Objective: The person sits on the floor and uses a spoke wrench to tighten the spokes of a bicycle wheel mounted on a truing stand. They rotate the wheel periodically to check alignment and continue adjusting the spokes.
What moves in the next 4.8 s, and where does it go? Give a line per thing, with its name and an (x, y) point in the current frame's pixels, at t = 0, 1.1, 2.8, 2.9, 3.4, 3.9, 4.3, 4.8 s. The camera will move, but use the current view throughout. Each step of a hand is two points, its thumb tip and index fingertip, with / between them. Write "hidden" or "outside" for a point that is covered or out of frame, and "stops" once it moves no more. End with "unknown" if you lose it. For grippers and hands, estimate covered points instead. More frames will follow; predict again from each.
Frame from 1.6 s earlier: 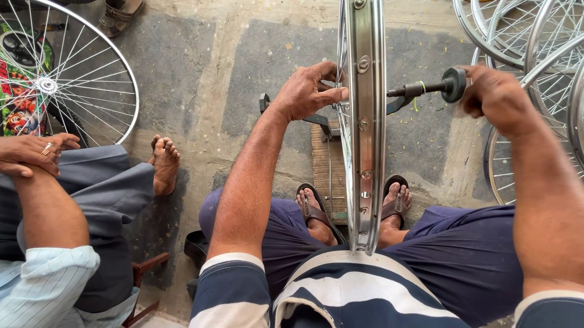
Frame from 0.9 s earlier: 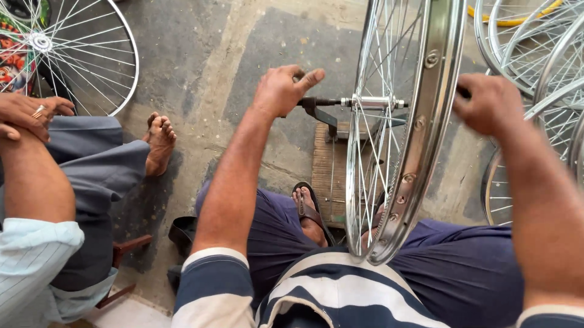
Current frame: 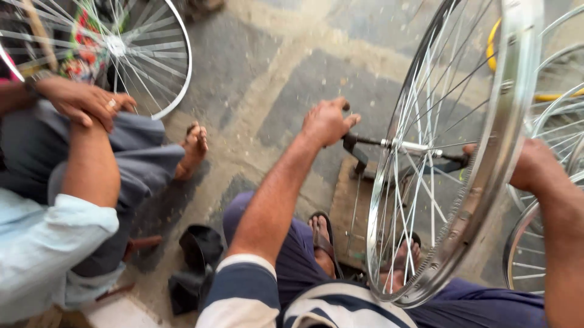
left hand: (358, 119)/(343, 106) (357, 112)/(344, 106) (361, 117)/(348, 117) (363, 116)/(349, 114) (358, 110)/(348, 104) (355, 105)/(345, 101) (355, 103)/(346, 100) (350, 104)/(343, 101)
right hand: (471, 153)/(478, 140) (479, 147)/(488, 141) (487, 154)/(488, 157) (487, 149)/(487, 153) (497, 137)/(504, 141) (488, 129)/(490, 133) (515, 120)/(501, 130) (492, 131)/(499, 137)

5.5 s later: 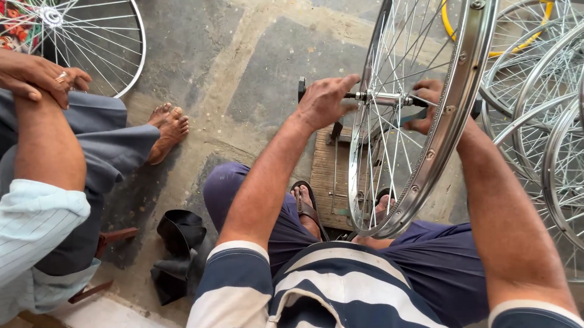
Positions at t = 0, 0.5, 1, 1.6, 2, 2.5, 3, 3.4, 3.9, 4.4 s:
silver spoked bicycle wheel: (403, 102) (405, 101) (409, 97) (414, 98) (437, 86) (417, 94) (416, 94) (406, 114) (406, 127) (406, 143)
left hand: (360, 96)/(360, 77) (361, 91)/(358, 78) (364, 89)/(361, 79) (363, 102)/(363, 93) (410, 88)/(410, 46) (350, 198)/(353, 189) (357, 225)/(351, 218) (355, 225)/(353, 221) (355, 226)/(357, 218) (357, 231)/(358, 222)
right hand: (408, 127)/(418, 94) (406, 123)/(421, 93) (404, 116)/(422, 83) (414, 105)/(412, 96) (412, 99)/(416, 93) (416, 102)/(416, 89) (417, 106)/(417, 95) (408, 128)/(410, 119) unknown

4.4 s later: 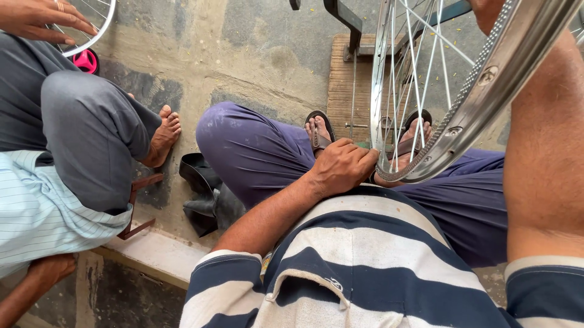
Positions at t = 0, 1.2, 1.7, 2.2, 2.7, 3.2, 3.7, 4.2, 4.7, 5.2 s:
silver spoked bicycle wheel: (443, 36) outside outside stops
purple-handled pliers: hidden hidden hidden hidden (494, 212) (324, 88) (343, 88) (357, 59) (365, 48) (373, 16)
red-handled pliers: hidden hidden hidden hidden outside (524, 88) (509, 62) (467, 80) (456, 85) (448, 85)
left hand: (373, 163)/(374, 153) (345, 132)/(334, 95) (342, 126)/(345, 116) (449, 200)/(448, 162) (476, 240)/(509, 180) (341, 101)/(336, 86) (351, 113)/(355, 88) (365, 103)/(370, 76) (366, 85)/(368, 50) (378, 65)/(377, 32)
right hand: (460, 26)/(471, 18) (437, 182)/(453, 186) (488, 133)/(505, 136) (582, 127)/(580, 127) outside (511, 95)/(512, 86) (484, 83)/(485, 64) (458, 98)/(458, 84) (442, 102)/(447, 86) (433, 104)/(433, 96)

